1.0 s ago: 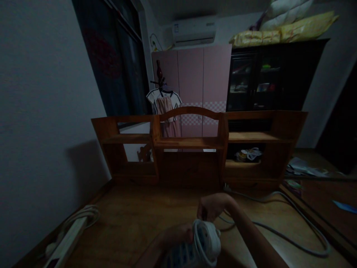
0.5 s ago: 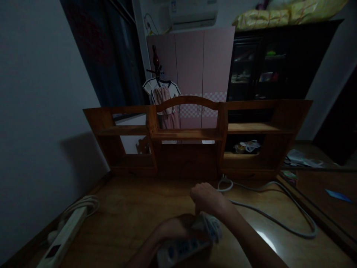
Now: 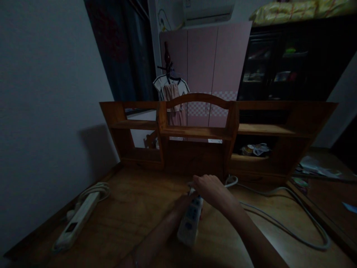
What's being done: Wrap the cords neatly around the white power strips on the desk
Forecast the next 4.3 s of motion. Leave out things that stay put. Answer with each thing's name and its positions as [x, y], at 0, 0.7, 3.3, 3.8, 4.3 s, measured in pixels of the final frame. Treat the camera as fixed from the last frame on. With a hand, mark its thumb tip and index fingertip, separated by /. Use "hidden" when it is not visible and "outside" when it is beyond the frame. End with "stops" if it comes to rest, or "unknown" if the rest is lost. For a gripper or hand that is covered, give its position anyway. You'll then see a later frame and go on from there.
white power strip with blue sockets and grey cord: [191, 217] [182, 201] [190, 218] [186, 203] [186, 201]
left hand: [199, 190]/[200, 202] [178, 176]/[192, 189] unknown
right hand: [195, 184]/[197, 185] [196, 184]/[200, 194] [197, 187]/[193, 189] [198, 189]/[198, 194] [201, 186]/[206, 188]

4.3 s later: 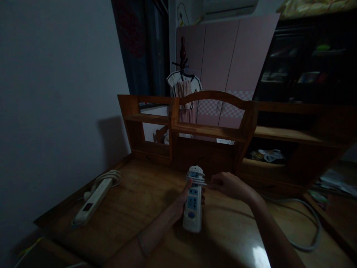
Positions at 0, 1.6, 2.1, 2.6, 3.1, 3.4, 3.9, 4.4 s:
white power strip with blue sockets and grey cord: [194, 199] [211, 258] [206, 245] [205, 212] [195, 191] [195, 196] [201, 200] [201, 197]
left hand: [191, 179]/[202, 190] outside [224, 256]/[223, 238] [219, 210]/[212, 196] [198, 195]/[199, 172] [199, 199]/[200, 180] [207, 207]/[202, 190] [209, 197]/[206, 197]
right hand: [210, 186]/[215, 189] [217, 228]/[209, 221] [203, 203]/[202, 204] [203, 176]/[208, 179] [208, 204]/[209, 205] [217, 215]/[217, 219] [225, 223]/[224, 227] [227, 220]/[228, 227]

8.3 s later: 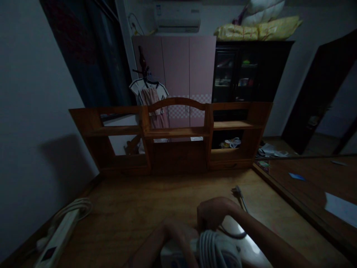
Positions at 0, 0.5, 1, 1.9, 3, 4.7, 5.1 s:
white power strip with blue sockets and grey cord: [202, 252] [199, 236] [190, 201] [183, 201] [191, 208] [189, 203] [192, 204]
right hand: [211, 235]/[208, 236] [200, 209]/[201, 203] [198, 194]/[202, 195] [199, 201]/[198, 202] [209, 208]/[203, 206] [196, 196]/[198, 201] [196, 198]/[196, 199]

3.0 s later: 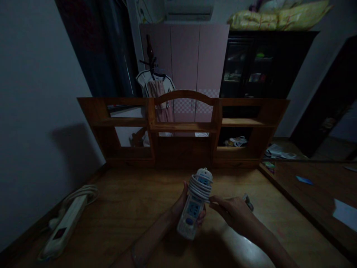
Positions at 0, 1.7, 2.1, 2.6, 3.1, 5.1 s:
white power strip with blue sockets and grey cord: [195, 203] [194, 198] [196, 199] [201, 204] [207, 192] [203, 194]
left hand: [185, 183]/[205, 209] [190, 185]/[201, 199] [194, 191]/[204, 201] [211, 215]/[213, 204] [211, 208]/[212, 204] [203, 193]/[207, 201]
right hand: [214, 205]/[208, 202] [201, 192]/[203, 197] [201, 195]/[201, 196] [206, 206]/[206, 193] [208, 193]/[209, 184] [224, 179]/[228, 183]

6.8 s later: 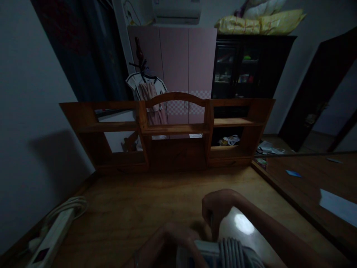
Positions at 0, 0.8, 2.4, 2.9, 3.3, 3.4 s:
white power strip with blue sockets and grey cord: [218, 255] [197, 195] [209, 192] [213, 193] [212, 196] [215, 199]
left hand: [201, 229]/[206, 229] [196, 201]/[202, 203] [211, 217]/[208, 199] [208, 218]/[203, 188] stops
right hand: [217, 238]/[215, 232] [209, 191]/[206, 193] [199, 198]/[202, 190] [202, 196]/[203, 187] [199, 204]/[202, 183] [199, 207]/[203, 184]

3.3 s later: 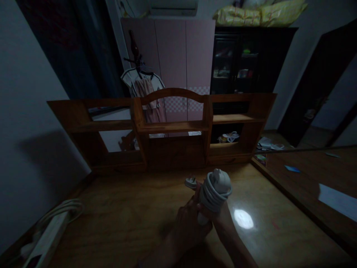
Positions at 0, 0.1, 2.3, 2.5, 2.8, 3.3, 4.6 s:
white power strip with blue sockets and grey cord: [212, 197] [215, 199] [244, 230] [246, 232] [251, 236] [243, 234] hidden
left hand: [207, 220]/[201, 187] [208, 221]/[202, 188] [249, 249]/[253, 221] [250, 249]/[256, 225] outside/[271, 229] [252, 250]/[239, 203] [233, 209]/[225, 181]

